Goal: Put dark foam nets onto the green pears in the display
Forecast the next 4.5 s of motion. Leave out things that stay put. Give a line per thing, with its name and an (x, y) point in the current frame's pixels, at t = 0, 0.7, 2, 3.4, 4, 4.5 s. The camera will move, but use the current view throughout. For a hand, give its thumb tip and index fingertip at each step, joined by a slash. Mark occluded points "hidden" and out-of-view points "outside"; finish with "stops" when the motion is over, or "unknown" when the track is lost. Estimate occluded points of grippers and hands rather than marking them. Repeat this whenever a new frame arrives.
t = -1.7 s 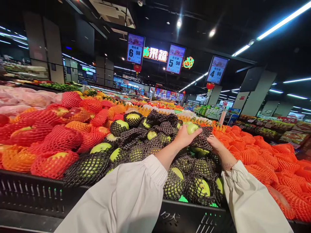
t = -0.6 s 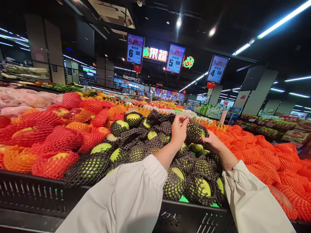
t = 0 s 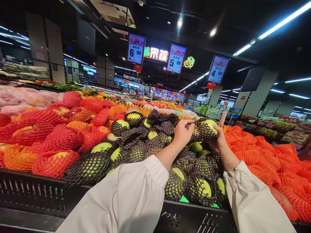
green pear: (208, 129) (208, 137) (200, 133) (196, 134) stops
dark foam net: (204, 131) (206, 136) (200, 133) (196, 136) stops
left hand: (193, 125)/(195, 122) (206, 131)/(203, 123) (202, 144)/(194, 127) (194, 139)/(194, 137) stops

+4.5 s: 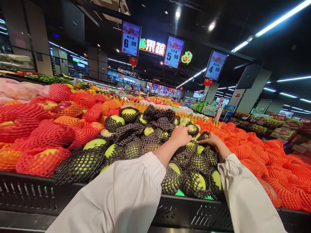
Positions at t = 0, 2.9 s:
green pear: (192, 131) (197, 144)
dark foam net: (192, 132) (194, 144)
left hand: (189, 136)/(190, 133) (186, 126)/(185, 123)

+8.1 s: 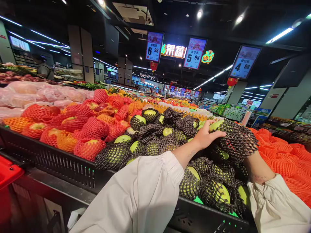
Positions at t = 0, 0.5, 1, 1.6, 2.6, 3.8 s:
green pear: (218, 127) (223, 129) (226, 128) (225, 131) (223, 130) (220, 127)
dark foam net: hidden (233, 135) (231, 130) (226, 130) (226, 129) (221, 127)
left hand: (226, 133)/(218, 124) (224, 126)/(216, 125) (216, 121)/(210, 125) (208, 127)/(216, 124) (225, 142)/(226, 117) (221, 137)/(215, 117)

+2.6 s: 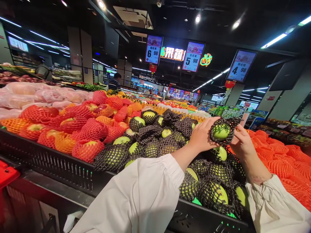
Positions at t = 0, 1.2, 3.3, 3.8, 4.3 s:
green pear: (221, 131) (217, 128) (212, 135) stops
dark foam net: (223, 131) (218, 128) (212, 137) stops
left hand: (223, 143)/(223, 119) (219, 139)/(212, 119) (210, 138)/(210, 129) (210, 139)/(210, 130) (207, 143)/(208, 138)
right hand: (233, 127)/(227, 125) (217, 141)/(221, 123) (224, 152)/(223, 147) unknown

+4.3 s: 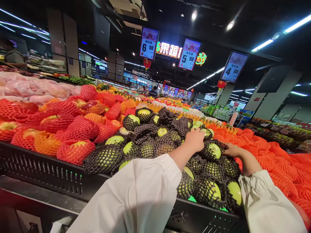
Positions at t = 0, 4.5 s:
green pear: (207, 134) (213, 130)
left hand: (202, 142)/(203, 137) (197, 140)/(189, 130)
right hand: (219, 150)/(220, 140) (205, 141)/(210, 135)

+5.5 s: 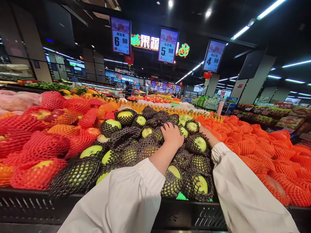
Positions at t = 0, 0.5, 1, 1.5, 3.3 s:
left hand: (184, 135)/(174, 126) (183, 135)/(174, 127) (184, 135)/(174, 127) (183, 135)/(174, 127) (183, 130)/(182, 109)

